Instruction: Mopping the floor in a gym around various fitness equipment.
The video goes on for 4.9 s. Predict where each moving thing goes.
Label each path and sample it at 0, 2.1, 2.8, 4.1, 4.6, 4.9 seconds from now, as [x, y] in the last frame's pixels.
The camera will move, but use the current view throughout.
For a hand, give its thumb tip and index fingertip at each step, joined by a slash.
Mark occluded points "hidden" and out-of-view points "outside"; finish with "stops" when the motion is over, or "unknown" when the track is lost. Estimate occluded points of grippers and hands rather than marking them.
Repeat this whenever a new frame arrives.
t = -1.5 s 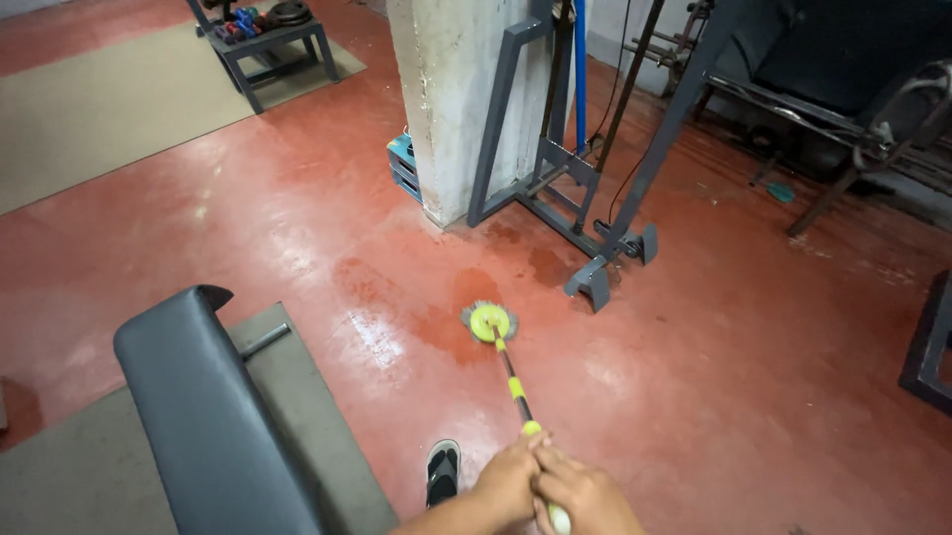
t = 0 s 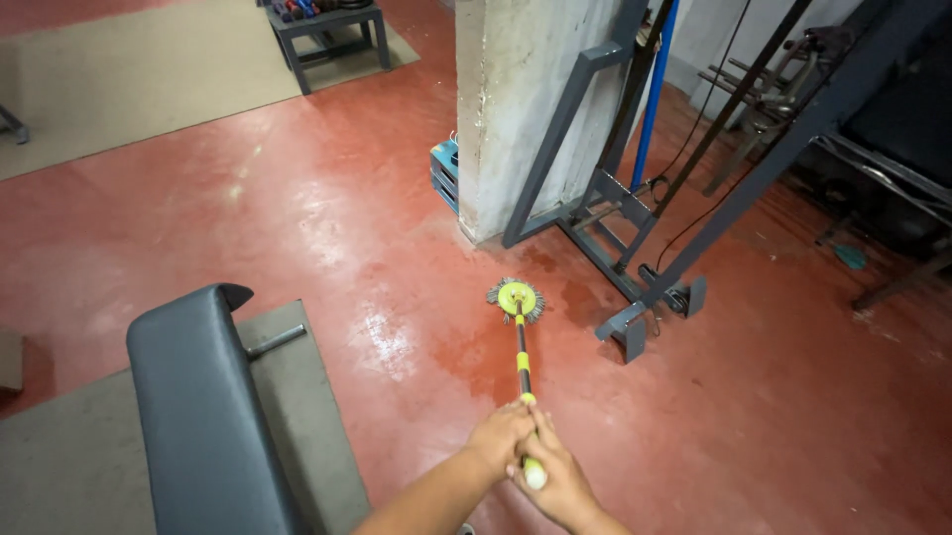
yellow-green spin mop: [522, 354] [444, 415] [433, 424] [439, 468] [405, 418] [425, 457]
left hand: [535, 446]/[543, 425] [505, 523]/[507, 502] outside/[485, 503] outside [469, 512]/[467, 476] outside/[498, 532]
right hand: [512, 472]/[521, 456] [507, 532]/[498, 525] outside outside outside/[457, 534] outside

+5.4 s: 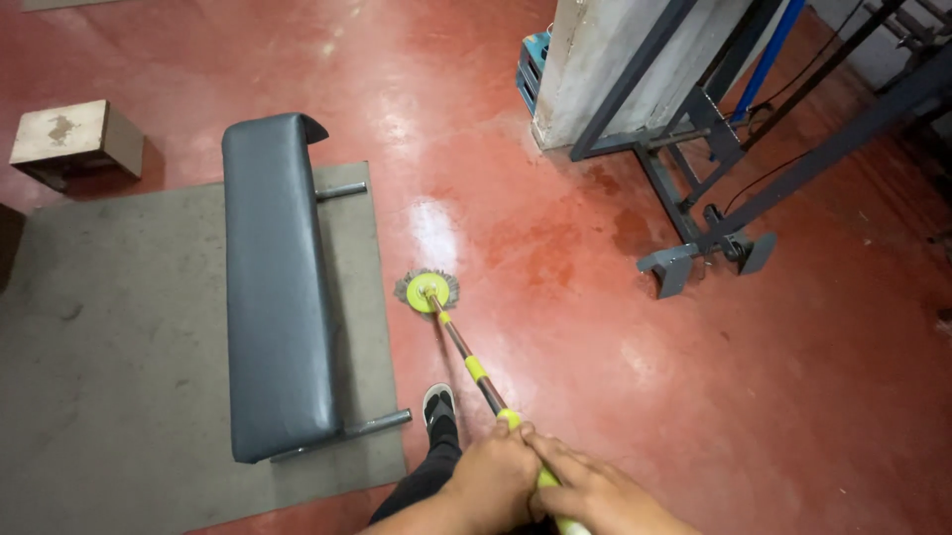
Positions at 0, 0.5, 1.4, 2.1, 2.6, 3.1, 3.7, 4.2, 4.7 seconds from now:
yellow-green spin mop: [469, 357] [439, 333] [380, 192] [451, 306] [570, 387] [612, 360] [581, 428] outside [564, 456]
left hand: [537, 492]/[535, 445] [511, 460]/[515, 421] [423, 273]/[425, 249] [513, 404]/[509, 373] [579, 449]/[598, 466] [608, 443]/[621, 415] [566, 503]/[588, 462] outside outside
right hand: [556, 513]/[547, 505] [499, 488]/[507, 484] [417, 289]/[408, 280] [490, 450]/[502, 437] outside [581, 478]/[591, 473] outside outside outside

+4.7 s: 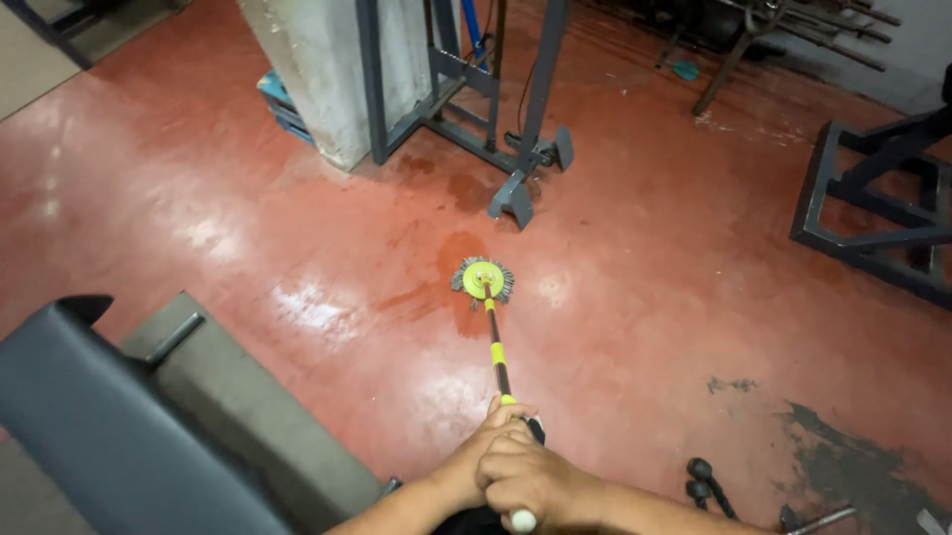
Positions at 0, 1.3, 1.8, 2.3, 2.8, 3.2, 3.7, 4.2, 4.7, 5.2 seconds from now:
yellow-green spin mop: [495, 342] [497, 358] [513, 403] [569, 347] [625, 247] [629, 193] [630, 137] [685, 75] [732, 32] [748, 15]
left hand: [531, 467]/[531, 448] [497, 481]/[509, 459] [502, 534]/[505, 528] [554, 484]/[566, 457] [615, 361]/[623, 346] [600, 301]/[628, 258] [593, 240]/[627, 204] [656, 152]/[671, 151] [713, 113]/[724, 102] [718, 92]/[738, 79]
right hand: [503, 514]/[513, 506] [457, 502]/[457, 499] outside [519, 492]/[527, 487] [583, 367]/[594, 357] [599, 268]/[611, 269] [597, 191]/[605, 190] [639, 140]/[641, 127] [721, 78]/[715, 67] [747, 36]/[748, 26]

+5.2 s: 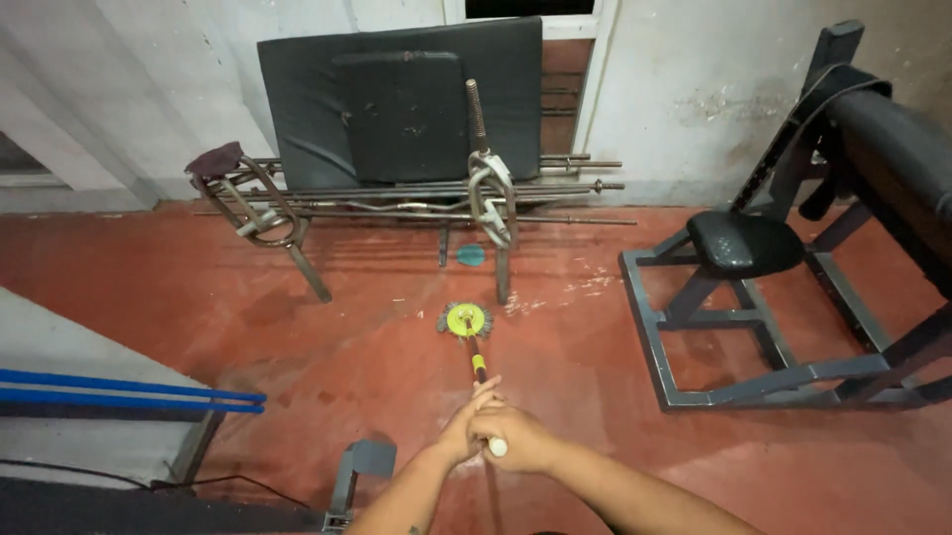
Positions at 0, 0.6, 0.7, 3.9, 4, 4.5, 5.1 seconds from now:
yellow-green spin mop: [478, 361] [474, 468] [476, 507] [581, 437] [579, 460] outside outside
left hand: [501, 440]/[514, 415] outside/[520, 527] outside unknown
right hand: [486, 448]/[478, 442] outside outside outside/[579, 504] outside/[577, 528] outside outside

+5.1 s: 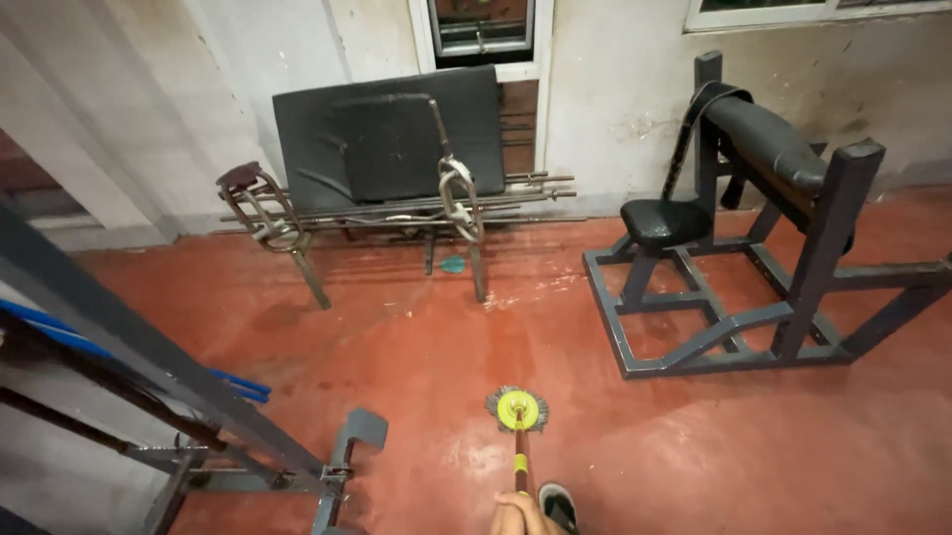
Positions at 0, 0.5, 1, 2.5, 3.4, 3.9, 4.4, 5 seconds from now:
yellow-green spin mop: [521, 455] [535, 354] [545, 290] [542, 336] [545, 380] [570, 306] [599, 246] [600, 258]
left hand: [512, 496]/[501, 486] [542, 399]/[535, 389] [580, 350]/[560, 319] [569, 411]/[550, 388] unknown
right hand: [521, 493]/[518, 492] [536, 396]/[538, 395] [553, 357]/[548, 321] [545, 406]/[540, 386] [533, 492]/[529, 435] [564, 372]/[563, 344] [600, 309]/[601, 287] [596, 315]/[590, 302]

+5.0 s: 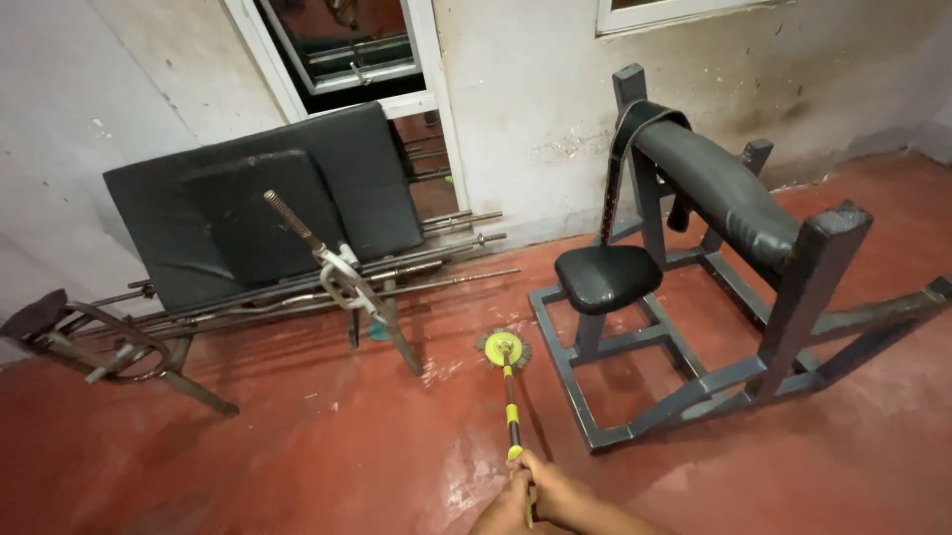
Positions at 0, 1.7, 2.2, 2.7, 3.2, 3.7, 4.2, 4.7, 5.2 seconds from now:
yellow-green spin mop: [512, 409] outside [515, 527] [532, 443] [534, 465] outside outside outside outside
right hand: [515, 496]/[508, 469] outside outside outside/[522, 502] outside/[524, 522] outside outside outside unknown

